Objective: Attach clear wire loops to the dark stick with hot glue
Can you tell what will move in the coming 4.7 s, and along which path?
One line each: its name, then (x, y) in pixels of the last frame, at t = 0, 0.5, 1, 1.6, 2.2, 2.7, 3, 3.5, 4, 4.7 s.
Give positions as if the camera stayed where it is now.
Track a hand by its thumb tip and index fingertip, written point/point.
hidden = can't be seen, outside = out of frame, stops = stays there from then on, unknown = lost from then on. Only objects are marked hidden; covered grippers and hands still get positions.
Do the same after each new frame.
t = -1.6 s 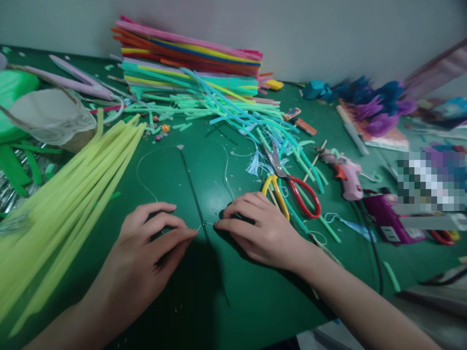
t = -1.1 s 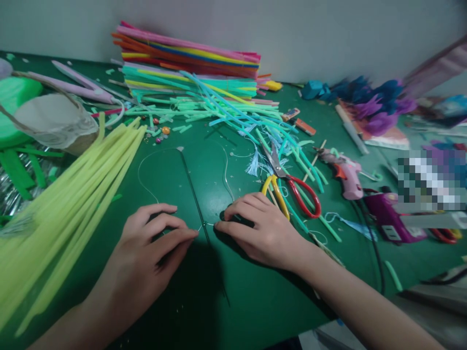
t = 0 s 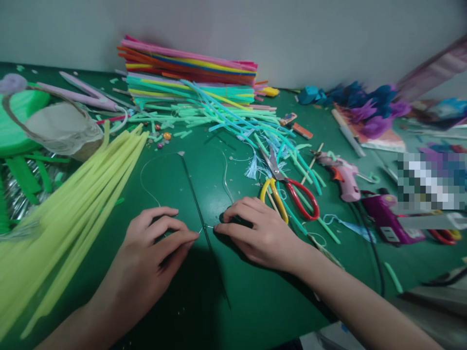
left hand: (187, 240)/(199, 237) (187, 239)/(199, 236) (186, 244)/(199, 238) (188, 249)/(199, 241) (189, 259)/(199, 241) (185, 261)/(199, 242) (183, 263)/(199, 242) (184, 261)/(199, 241) stops
right hand: (228, 228)/(216, 229) (228, 228)/(216, 228) (228, 229)/(216, 229) (228, 231)/(216, 230) (236, 234)/(216, 230) (239, 236)/(217, 230) (240, 237)/(216, 230) (241, 236)/(217, 230) (238, 243)/(215, 225) (228, 248)/(209, 222)

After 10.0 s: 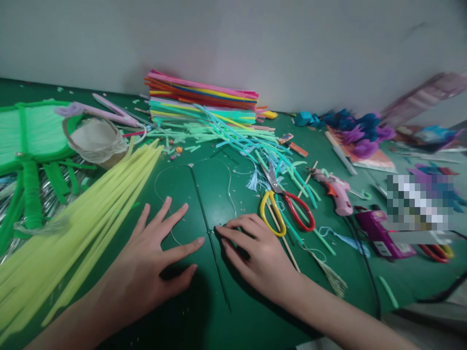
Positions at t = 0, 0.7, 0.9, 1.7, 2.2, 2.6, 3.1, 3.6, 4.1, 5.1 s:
right hand: (227, 240)/(215, 230) (215, 232)/(211, 232) (217, 232)/(210, 230) (219, 246)/(210, 233) (217, 246)/(208, 234) (218, 247)/(208, 233) (220, 247)/(208, 234) (219, 247)/(212, 235) (215, 248)/(213, 236) (222, 237)/(213, 233)

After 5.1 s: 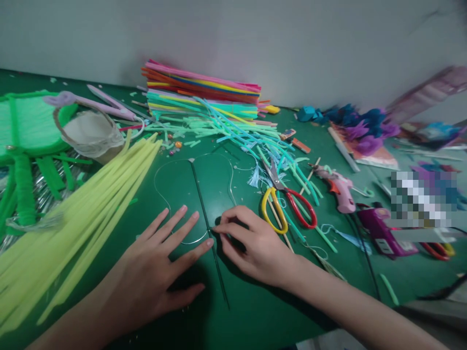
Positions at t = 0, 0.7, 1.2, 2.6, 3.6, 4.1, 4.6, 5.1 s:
pink hot glue gun: (341, 190) (341, 190) (341, 190) (241, 196) (240, 196) (239, 196) (248, 192) (249, 195)
right hand: (223, 234)/(213, 230) (227, 246)/(211, 230) (358, 201)/(362, 202) (252, 209)/(255, 197) (253, 207)/(255, 198) (253, 208)/(257, 198) (256, 207)/(266, 196) (257, 208)/(266, 198)

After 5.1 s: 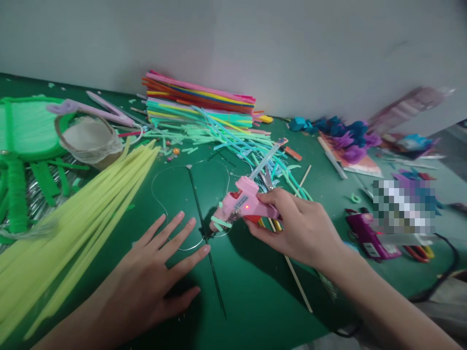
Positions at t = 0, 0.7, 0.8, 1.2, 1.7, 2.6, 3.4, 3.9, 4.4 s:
pink hot glue gun: (245, 201) (252, 199) (269, 191) (335, 186) (316, 201) (286, 204) (286, 204) (286, 204) (281, 196)
clear wire loop: (228, 186) (228, 186) (228, 186) (228, 186) (228, 186) (228, 193) stops
right hand: (253, 214)/(261, 205) (259, 214)/(273, 205) (272, 207)/(286, 204) (328, 195)/(341, 202) (312, 208)/(326, 218) (224, 248)/(212, 233) (201, 168)/(195, 165) (211, 150)/(225, 153) (277, 202)/(285, 203)

